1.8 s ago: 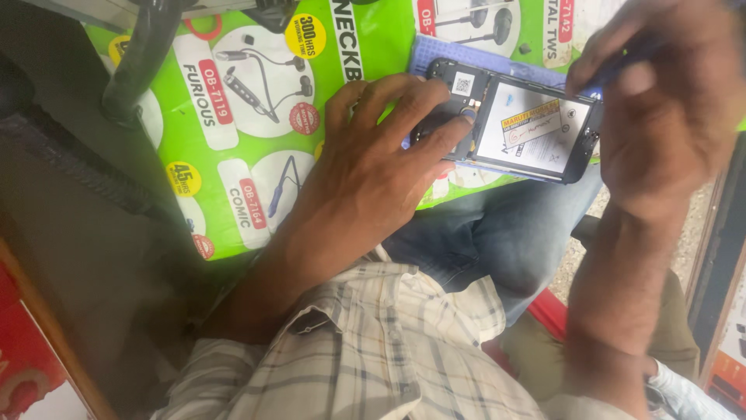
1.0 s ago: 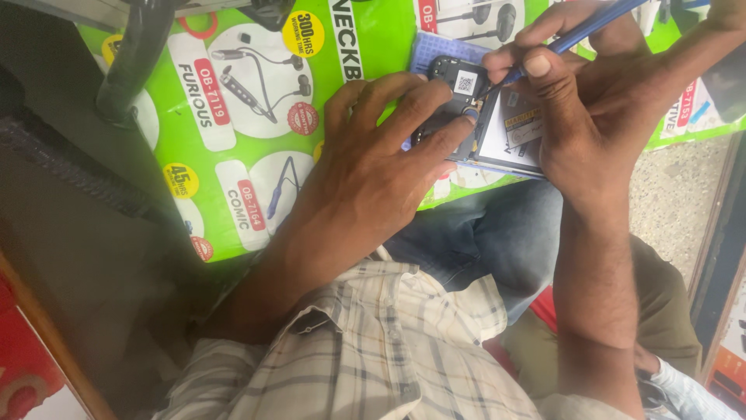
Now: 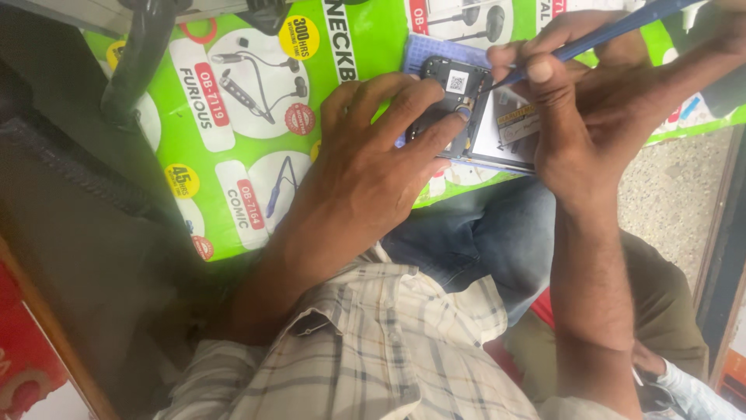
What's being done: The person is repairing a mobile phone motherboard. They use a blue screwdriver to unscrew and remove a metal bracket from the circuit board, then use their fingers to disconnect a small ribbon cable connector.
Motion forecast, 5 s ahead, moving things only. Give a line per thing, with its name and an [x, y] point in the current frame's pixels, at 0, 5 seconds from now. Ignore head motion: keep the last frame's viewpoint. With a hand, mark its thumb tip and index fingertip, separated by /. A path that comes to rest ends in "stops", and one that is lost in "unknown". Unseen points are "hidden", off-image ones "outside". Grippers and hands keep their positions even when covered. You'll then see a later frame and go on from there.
opened black smartphone: [501, 119] [530, 150]
left hand: [440, 168]/[457, 122] [459, 192]/[478, 143]

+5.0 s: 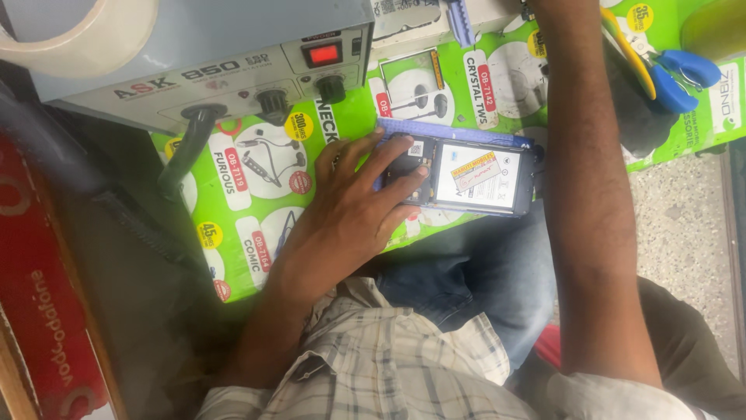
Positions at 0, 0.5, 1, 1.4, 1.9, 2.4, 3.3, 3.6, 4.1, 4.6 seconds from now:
blue screwdriver: hidden hidden hidden [435, 80] [424, 83] [427, 84] [436, 83] [402, 140] [418, 124] [406, 124]
opened black smartphone: [459, 174] [459, 174] [449, 164] [438, 167] [428, 168] [430, 169] [432, 168] [433, 174] [436, 172] [439, 173]
left hand: [415, 214]/[419, 174] [415, 216]/[418, 176] [404, 209]/[412, 166] [394, 211]/[404, 169] [397, 213]/[401, 171] [398, 218]/[403, 173] [397, 213]/[404, 173] [391, 214]/[402, 177] [394, 209]/[410, 174] [397, 210]/[411, 173]

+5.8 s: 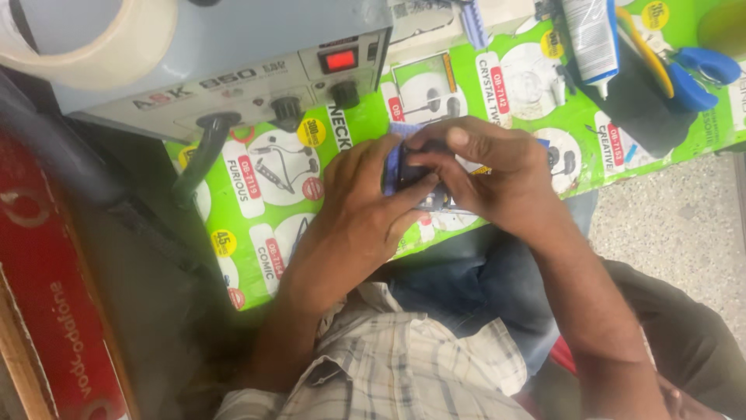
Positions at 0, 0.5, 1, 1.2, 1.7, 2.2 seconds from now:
blue screwdriver: [434, 147] [465, 131] [490, 118] [499, 114] [457, 118] [459, 115]
opened black smartphone: [469, 176] [478, 186] [458, 163] [450, 160] stops
left hand: [419, 220]/[433, 181] [424, 226]/[424, 161] [417, 210]/[390, 131] [417, 207]/[392, 148] [416, 210]/[393, 158] [415, 212]/[394, 161]

